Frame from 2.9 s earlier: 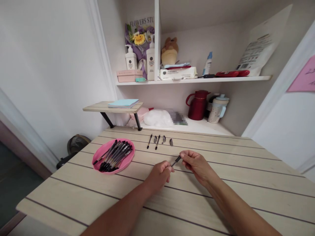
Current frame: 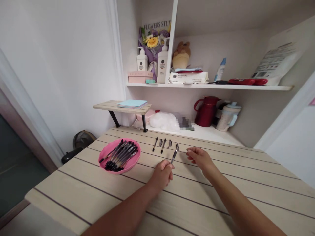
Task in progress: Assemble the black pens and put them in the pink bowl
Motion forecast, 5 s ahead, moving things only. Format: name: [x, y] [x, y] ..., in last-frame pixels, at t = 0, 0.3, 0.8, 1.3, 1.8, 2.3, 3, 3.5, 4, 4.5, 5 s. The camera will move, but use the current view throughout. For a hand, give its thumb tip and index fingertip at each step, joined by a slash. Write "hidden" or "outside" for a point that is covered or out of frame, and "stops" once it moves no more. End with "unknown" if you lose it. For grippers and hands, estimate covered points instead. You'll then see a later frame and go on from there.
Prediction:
black pen: [172, 161] [172, 159] [181, 167] [183, 169] [182, 171] [181, 171] [163, 153] [117, 151] hidden hidden hidden
black pen: [163, 146] [163, 146] [163, 146] [163, 146] [163, 146] [163, 146] [163, 146] [163, 146] [163, 146] [163, 144] [155, 155]
clear and black pen cap: [178, 147] [178, 144] [196, 156] [203, 159] [193, 162] [190, 164] [172, 147] [121, 143] hidden hidden hidden
left hand: [172, 167]/[173, 169] [170, 165]/[172, 167] [178, 173]/[178, 178] [180, 176]/[179, 181] [180, 176]/[179, 181] [178, 176]/[178, 181] [160, 159]/[160, 157] [115, 154]/[117, 155] [165, 157]/[166, 157] [160, 157]/[159, 155] [158, 151]/[158, 155]
right hand: [187, 152]/[185, 151] [175, 145]/[177, 143] [193, 157]/[195, 158] [203, 158]/[202, 156] [193, 163]/[192, 163] [189, 165]/[188, 163] [192, 163]/[185, 166] [190, 164]/[184, 168] [179, 167]/[179, 170] [161, 148]/[163, 150] [165, 160]/[166, 167]

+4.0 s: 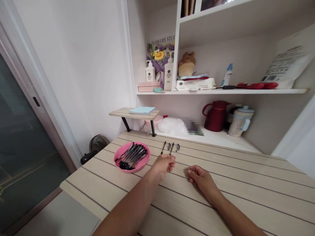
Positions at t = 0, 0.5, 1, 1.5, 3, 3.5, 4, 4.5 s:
black pen: [171, 149] [172, 148] [164, 158] [163, 154] [183, 162] stops
small silver pen tip: hidden hidden hidden [176, 147] [189, 152] stops
left hand: [174, 159]/[175, 160] [169, 160]/[168, 158] [166, 154]/[168, 158] [165, 154]/[168, 159] [183, 166]/[185, 172] stops
right hand: [187, 170]/[188, 173] [170, 152]/[172, 154] [174, 163]/[175, 170] [176, 150]/[177, 147] [189, 151]/[188, 152] [190, 151]/[192, 155] [192, 153]/[189, 148] [191, 154]/[191, 154]

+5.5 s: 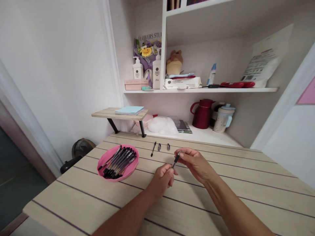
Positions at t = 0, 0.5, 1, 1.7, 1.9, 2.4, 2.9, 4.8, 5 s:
black pen: [174, 165] [174, 165] [174, 165] [173, 165] [167, 160] [162, 159] [168, 163] [152, 150] [122, 150]
clear and black pen cap: [168, 147] [168, 147] [168, 147] [168, 147] [168, 147] [167, 145] [178, 144] [157, 143] [127, 143]
small silver pen tip: [179, 153] [179, 153] [178, 156] [178, 154] [169, 148] [163, 148] [172, 152] hidden hidden
left hand: [174, 170]/[176, 176] [173, 170]/[176, 176] [173, 170]/[176, 176] [173, 170]/[176, 175] [168, 164]/[170, 169] [162, 162]/[165, 168] [168, 167]/[170, 173] [149, 155]/[150, 154] [122, 154]/[124, 155]
right hand: [180, 155]/[177, 153] [180, 154]/[177, 152] [179, 155]/[178, 155] [179, 156]/[178, 155] [179, 147]/[176, 147] [165, 147]/[167, 146] [179, 144]/[178, 141] [173, 160]/[173, 165] [173, 165]/[173, 169]

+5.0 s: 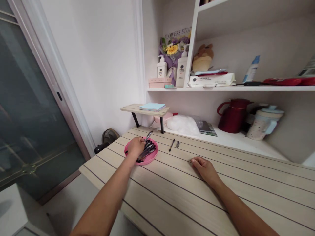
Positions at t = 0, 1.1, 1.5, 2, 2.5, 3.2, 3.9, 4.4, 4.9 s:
black pen: [172, 145] [171, 143] [170, 153] [174, 153] [187, 165] [189, 164] stops
small silver pen tip: hidden hidden [180, 147] [180, 147] [198, 152] stops
left hand: [145, 143]/[146, 144] [175, 144]/[172, 142] [174, 155]/[173, 156] [176, 157]/[174, 156] [185, 171]/[185, 167] [186, 172]/[185, 168] [189, 170]/[187, 167] stops
right hand: [193, 161]/[192, 165] [193, 161]/[191, 164] [180, 149]/[182, 147] [182, 149]/[180, 148] [199, 150]/[198, 152] [198, 149]/[198, 148] [201, 147]/[195, 147] [197, 151]/[194, 152] [197, 151]/[195, 150]

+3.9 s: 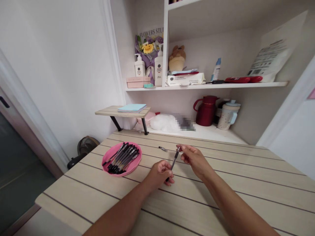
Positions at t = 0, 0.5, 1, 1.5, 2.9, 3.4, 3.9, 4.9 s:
black pen: [173, 165] [173, 166] [173, 166] [174, 168] [168, 161] [159, 156] [168, 161] [170, 162]
clear and black pen cap: [163, 149] [163, 149] [163, 149] [163, 149] [163, 149] [160, 150] [181, 147] [177, 154]
small silver pen tip: [179, 149] [179, 151] [179, 150] [179, 154] [171, 144] [163, 143] [176, 150] hidden
left hand: [173, 173]/[171, 169] [174, 174]/[171, 170] [173, 174]/[172, 170] [174, 175]/[172, 171] [169, 168]/[168, 166] [160, 157]/[161, 164] [168, 164]/[171, 169] [169, 165]/[172, 170]
right hand: [182, 147]/[177, 147] [179, 151]/[177, 152] [179, 152]/[177, 151] [178, 152]/[179, 153] [179, 146]/[175, 148] [164, 152]/[163, 152] [182, 148]/[181, 146] [173, 153]/[174, 153]

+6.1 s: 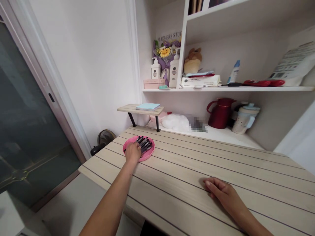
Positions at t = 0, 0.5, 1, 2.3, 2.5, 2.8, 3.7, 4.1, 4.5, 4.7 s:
pink bowl: [139, 149] [139, 149] [139, 149] [139, 149] [139, 149] [139, 146] [146, 156] [152, 163] stops
left hand: [139, 147]/[139, 148] [149, 164]/[150, 161] [165, 165]/[166, 158] [182, 141]/[182, 125] [179, 142]/[180, 131] [153, 152]/[152, 150] [159, 169]/[159, 171] [166, 183]/[169, 181] [160, 183]/[163, 183] [161, 182]/[165, 184]
right hand: [207, 184]/[206, 189] [205, 187]/[204, 192] [214, 182]/[210, 179] [237, 145]/[252, 132] [221, 156]/[222, 154] [219, 193]/[222, 200] [246, 197]/[247, 206] [241, 197]/[241, 206] [239, 199]/[242, 209] [238, 200]/[243, 212]

